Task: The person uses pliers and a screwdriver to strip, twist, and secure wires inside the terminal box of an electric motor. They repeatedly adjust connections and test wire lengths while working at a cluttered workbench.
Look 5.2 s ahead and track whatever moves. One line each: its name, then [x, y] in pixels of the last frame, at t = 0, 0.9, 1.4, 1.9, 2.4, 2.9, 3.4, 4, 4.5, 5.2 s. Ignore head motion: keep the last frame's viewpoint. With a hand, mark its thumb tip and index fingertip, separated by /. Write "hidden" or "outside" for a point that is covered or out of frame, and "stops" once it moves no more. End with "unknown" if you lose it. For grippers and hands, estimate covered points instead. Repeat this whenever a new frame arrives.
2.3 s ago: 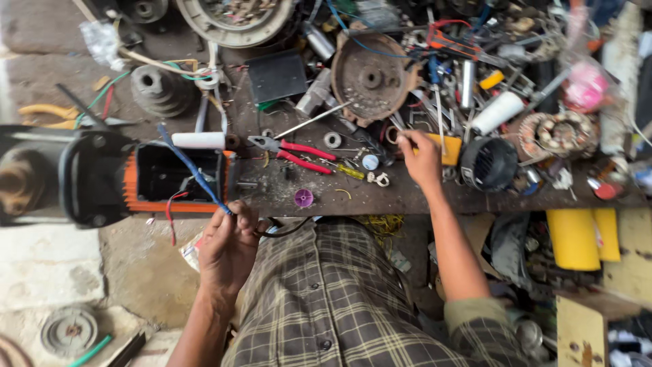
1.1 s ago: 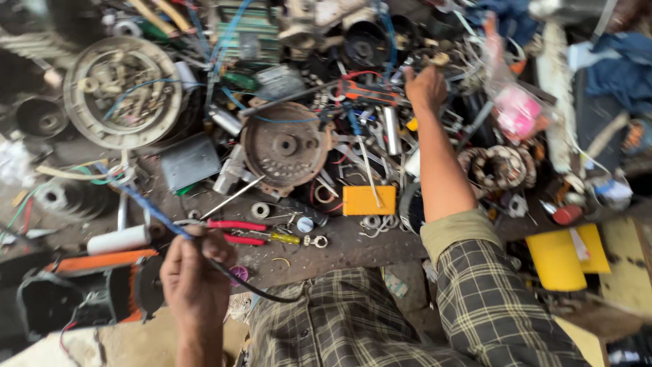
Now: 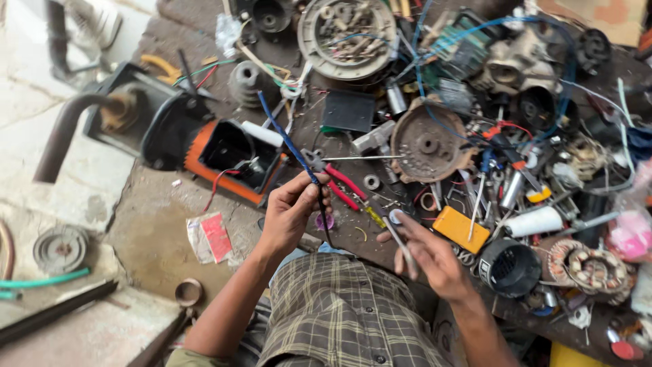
black cable with blue wire end: [304, 165] [303, 180] [301, 186] [307, 188] [326, 176] [335, 175] [341, 175] [339, 181] [337, 178] [328, 179]
large dark metal scissors: [398, 242] [377, 241] [374, 244] [372, 245] [401, 230] [396, 242] [402, 255] [403, 254] [401, 251] [400, 239]
left hand: [314, 190]/[326, 180] [315, 202]/[323, 189] [319, 209]/[327, 197] [336, 231]/[344, 225] [341, 208]/[347, 198] [346, 203]/[346, 193] [355, 209]/[360, 193] [356, 207]/[359, 195] [353, 206]/[355, 197] [356, 204]/[351, 199]
right hand: [413, 246]/[396, 217] [375, 289]/[387, 231] [375, 294]/[386, 235] [364, 284]/[373, 234] [395, 269]/[411, 219] [395, 290]/[405, 239] [399, 302]/[411, 252] [399, 301]/[414, 251] [396, 296]/[411, 247] [393, 283]/[415, 234]

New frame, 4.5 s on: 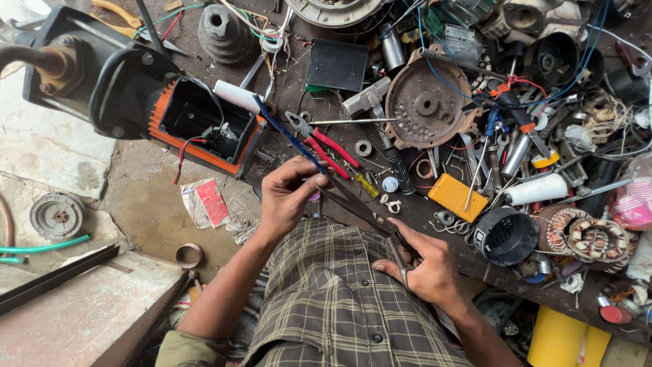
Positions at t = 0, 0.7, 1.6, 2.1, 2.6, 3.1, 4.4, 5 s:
black cable with blue wire end: [302, 150] [293, 151] [276, 163] [262, 170] [261, 176] [273, 170] [288, 138] [284, 126]
large dark metal scissors: [380, 222] [377, 210] [373, 207] [361, 205] [361, 199] [359, 209] [339, 208] [386, 194]
left hand: [322, 181]/[325, 170] [327, 177]/[321, 172] [312, 176]/[320, 166] [296, 182]/[304, 173] [294, 180]/[303, 171] [293, 185]/[301, 175] [284, 166]/[289, 160] [297, 148]/[302, 140]
right hand: [375, 269]/[390, 217] [371, 256]/[394, 205] [364, 248]/[388, 197] [367, 247]/[375, 200] [362, 228]/[384, 179] [368, 253]/[363, 210] [369, 255]/[343, 233] [375, 243]/[392, 186]

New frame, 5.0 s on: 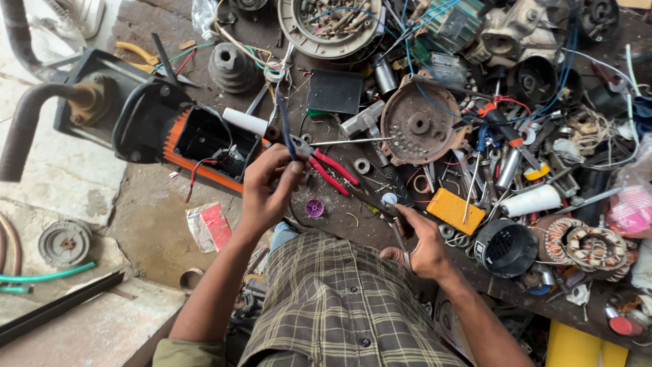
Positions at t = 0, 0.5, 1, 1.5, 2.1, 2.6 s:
black cable with blue wire end: [291, 149] [360, 175] [354, 176] [328, 178] [322, 188] [321, 188]
large dark metal scissors: [387, 213] [374, 196] [371, 204] [365, 201] [348, 200] [349, 201]
left hand: [304, 169]/[308, 161] [334, 195]/[344, 178] [332, 194]/[340, 178] [327, 189]/[330, 177] [327, 202]/[332, 196] [322, 203]/[326, 197]
right hand: [377, 261]/[393, 206] [371, 255]/[383, 192] [368, 249]/[371, 209] [354, 252]/[375, 196] [334, 251]/[355, 186] [341, 256]/[359, 187]

